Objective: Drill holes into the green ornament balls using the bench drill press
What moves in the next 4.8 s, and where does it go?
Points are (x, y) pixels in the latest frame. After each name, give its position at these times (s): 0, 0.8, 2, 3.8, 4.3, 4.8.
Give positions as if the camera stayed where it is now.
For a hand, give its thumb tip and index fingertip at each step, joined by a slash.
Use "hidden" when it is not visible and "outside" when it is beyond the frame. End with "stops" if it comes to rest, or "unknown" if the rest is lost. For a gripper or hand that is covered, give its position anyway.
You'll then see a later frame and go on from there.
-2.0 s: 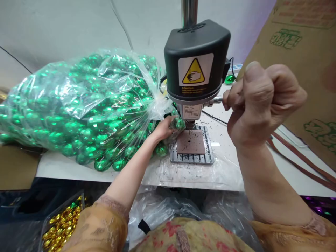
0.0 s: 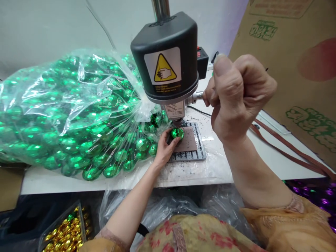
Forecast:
left hand: (180, 137)/(174, 128) (186, 139)/(178, 129) (187, 140)/(180, 129) (163, 121)/(165, 119) (159, 126)/(160, 115) (169, 138)/(165, 133)
right hand: (221, 56)/(227, 99) (216, 36)/(228, 81) (213, 103)/(224, 127) (218, 55)/(231, 95) (218, 55)/(226, 96) (219, 53)/(229, 94)

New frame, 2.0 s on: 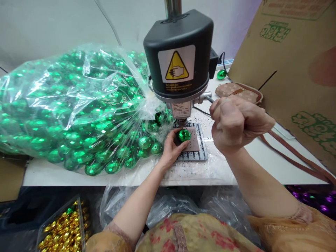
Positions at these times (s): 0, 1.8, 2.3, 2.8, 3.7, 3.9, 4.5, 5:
green ornament ball: hidden hidden hidden (173, 140) (182, 134) stops
left hand: (189, 140)/(183, 129) (166, 120)/(168, 117) (161, 125)/(163, 113) (172, 137)/(168, 132) (186, 139)/(178, 129) (188, 141)/(181, 129) stops
right hand: (223, 103)/(231, 128) (233, 54)/(242, 96) (235, 54)/(237, 97) (236, 52)/(240, 95) (236, 50)/(240, 93) (238, 52)/(238, 96) (229, 92)/(232, 122) (222, 112)/(235, 133)

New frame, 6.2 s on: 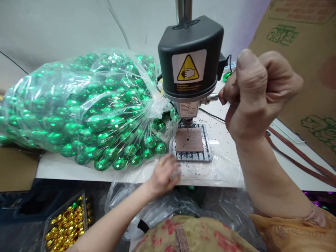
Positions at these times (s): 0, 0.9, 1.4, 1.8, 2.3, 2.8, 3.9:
green ornament ball: hidden (171, 130) (180, 137) (185, 135) (189, 136) stops
left hand: (178, 171)/(183, 165) (164, 123)/(169, 119) (184, 140)/(177, 129) (190, 140)/(182, 127) (193, 141)/(187, 129) stops
right hand: (245, 54)/(247, 94) (245, 52)/(248, 96) (245, 55)/(245, 94) (248, 54)/(246, 94) (243, 62)/(245, 102) (234, 94)/(237, 122) (232, 100)/(239, 127)

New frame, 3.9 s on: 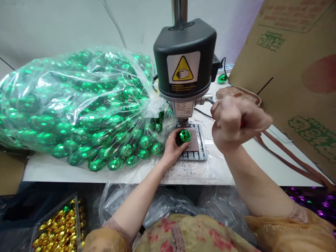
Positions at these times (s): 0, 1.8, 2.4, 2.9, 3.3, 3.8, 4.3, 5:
drill press feed lever: (211, 101) (212, 98) (212, 98) (215, 96) (216, 96) (215, 96) (213, 97) (210, 102)
green ornament ball: hidden hidden (176, 141) (176, 135) (181, 133) (183, 136) stops
right hand: (224, 101)/(231, 127) (233, 59)/(234, 97) (235, 59)/(235, 96) (236, 58)/(234, 97) (236, 59)/(234, 97) (236, 57)/(235, 97) (225, 84)/(236, 117) (223, 105)/(227, 128)

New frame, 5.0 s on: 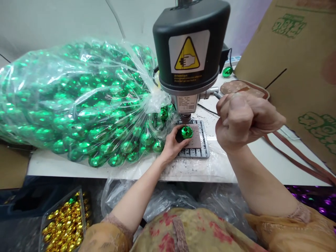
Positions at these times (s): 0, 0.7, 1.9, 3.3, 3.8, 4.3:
drill press feed lever: (217, 95) (216, 95) (217, 94) (217, 91) (219, 90) (221, 89)
green ornament ball: hidden hidden hidden hidden (178, 140) (177, 130)
left hand: (191, 138)/(185, 125) (192, 138)/(184, 125) (192, 138)/(184, 126) (166, 116)/(168, 108) (167, 132)/(177, 131) (180, 130)/(174, 122)
right hand: (233, 98)/(235, 125) (232, 84)/(241, 117) (234, 81)/(242, 115) (250, 38)/(251, 85) (252, 32)/(253, 85) (252, 29)/(249, 83)

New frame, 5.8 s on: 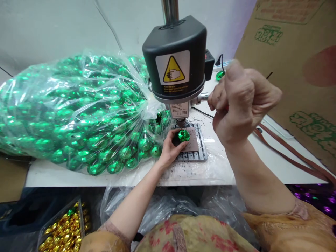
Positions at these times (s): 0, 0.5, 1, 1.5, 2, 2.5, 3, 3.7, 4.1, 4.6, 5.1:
green ornament ball: (184, 137) (184, 136) (184, 136) (184, 136) (193, 193) hidden hidden hidden hidden hidden hidden
green ornament ball: hidden hidden hidden hidden hidden hidden hidden (175, 134) (179, 135) (179, 135) (183, 136)
left hand: (188, 141)/(181, 130) (188, 141)/(182, 130) (188, 141)/(181, 130) (189, 141)/(182, 130) (195, 202)/(195, 192) (159, 127)/(165, 121) (167, 113)/(165, 110) (177, 136)/(171, 128) (184, 140)/(178, 127) (183, 139)/(176, 128) (188, 141)/(181, 129)
right hand: (231, 62)/(230, 108) (222, 95)/(228, 124) (216, 112)/(230, 131) (217, 103)/(228, 127) (228, 55)/(236, 99) (228, 59)/(233, 103) (226, 62)/(233, 102) (225, 63)/(231, 100) (226, 64)/(232, 102) (227, 43)/(230, 91) (224, 19)/(229, 74)

